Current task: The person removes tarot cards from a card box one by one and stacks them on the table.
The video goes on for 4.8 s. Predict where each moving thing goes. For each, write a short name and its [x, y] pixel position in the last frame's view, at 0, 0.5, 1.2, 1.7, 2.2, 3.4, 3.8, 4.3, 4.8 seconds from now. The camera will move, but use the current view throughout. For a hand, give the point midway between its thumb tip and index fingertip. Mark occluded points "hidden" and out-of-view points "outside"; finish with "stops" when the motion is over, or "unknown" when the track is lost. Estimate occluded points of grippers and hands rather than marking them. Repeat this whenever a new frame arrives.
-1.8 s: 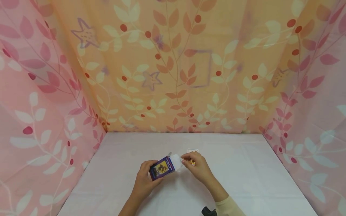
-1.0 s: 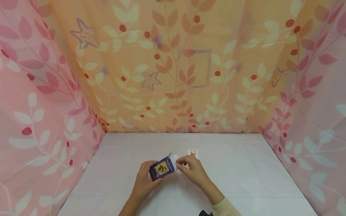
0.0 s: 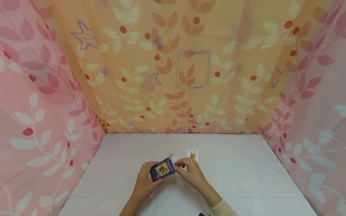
blue tarot card with yellow moon: hidden [174, 165] [174, 164] [175, 163] [176, 161] [180, 157] [182, 157] [186, 156] [188, 154]
right hand: [173, 168] [174, 168] [176, 165] [179, 162] [182, 160] [191, 153] [193, 151] [194, 147] [194, 144]

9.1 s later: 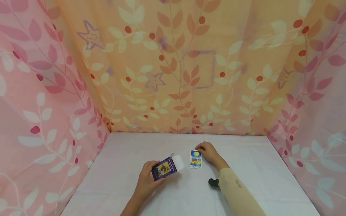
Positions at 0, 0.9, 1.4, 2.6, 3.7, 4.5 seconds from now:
right hand: [197, 150] [198, 148] [197, 148] [184, 161] [178, 168] [178, 169]

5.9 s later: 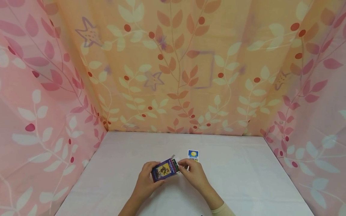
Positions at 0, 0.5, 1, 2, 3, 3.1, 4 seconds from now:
dark tarot card with rows of swords: [176, 165] [177, 164] [179, 161] [178, 162] [183, 156] [185, 155] [192, 148]
right hand: [178, 167] [181, 163] [185, 159] [185, 159] [194, 150] [195, 149] [199, 139]

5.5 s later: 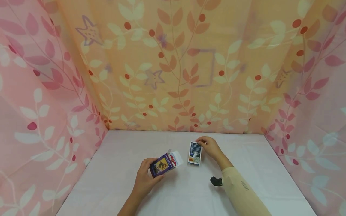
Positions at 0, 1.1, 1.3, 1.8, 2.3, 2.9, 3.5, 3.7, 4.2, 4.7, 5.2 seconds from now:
right hand: [197, 142] [196, 147] [196, 147] [195, 147] [195, 147] [196, 146] [199, 148] [198, 148] [195, 151] [192, 154] [187, 157]

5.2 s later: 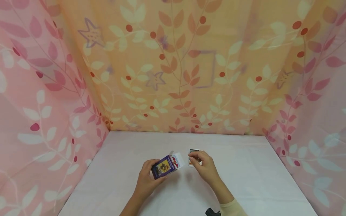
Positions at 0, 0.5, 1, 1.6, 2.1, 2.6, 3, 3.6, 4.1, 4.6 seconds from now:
white tarot card with two figures and red wings: [175, 161] [175, 161] [176, 162] [177, 162] [177, 163] [178, 162] [180, 160] [182, 159] [184, 157] [186, 156]
right hand: [189, 158] [184, 162] [180, 165] [179, 167] [180, 166] [183, 163] [186, 160] [190, 157] [194, 155] [197, 153]

